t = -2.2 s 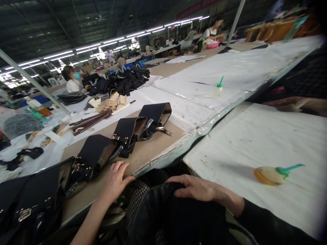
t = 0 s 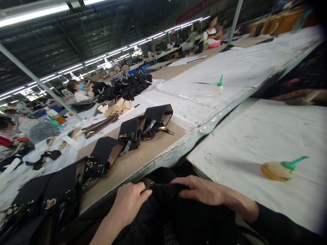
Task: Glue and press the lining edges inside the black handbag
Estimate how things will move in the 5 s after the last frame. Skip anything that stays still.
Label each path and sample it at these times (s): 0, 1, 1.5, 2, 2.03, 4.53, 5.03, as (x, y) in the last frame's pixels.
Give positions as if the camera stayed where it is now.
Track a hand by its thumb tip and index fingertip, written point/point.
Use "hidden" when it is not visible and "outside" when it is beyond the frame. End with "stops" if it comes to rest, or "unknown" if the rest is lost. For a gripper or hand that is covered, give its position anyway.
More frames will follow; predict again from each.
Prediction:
black handbag with black lining: (179, 216) (183, 209) (188, 197) (189, 197) (189, 197) hidden hidden
left hand: (150, 190)/(140, 202) (144, 171)/(141, 182) (161, 179)/(163, 178) stops

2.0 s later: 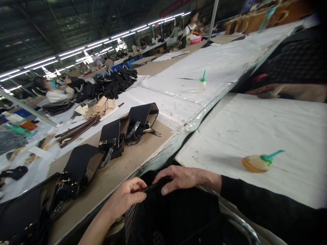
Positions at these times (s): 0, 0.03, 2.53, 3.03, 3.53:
black handbag with black lining: (176, 216) (176, 217) hidden hidden (181, 236)
right hand: (165, 198)/(154, 186) (162, 196)/(153, 187) (157, 145)/(162, 159) (156, 150)/(157, 156) (183, 177)/(166, 163)

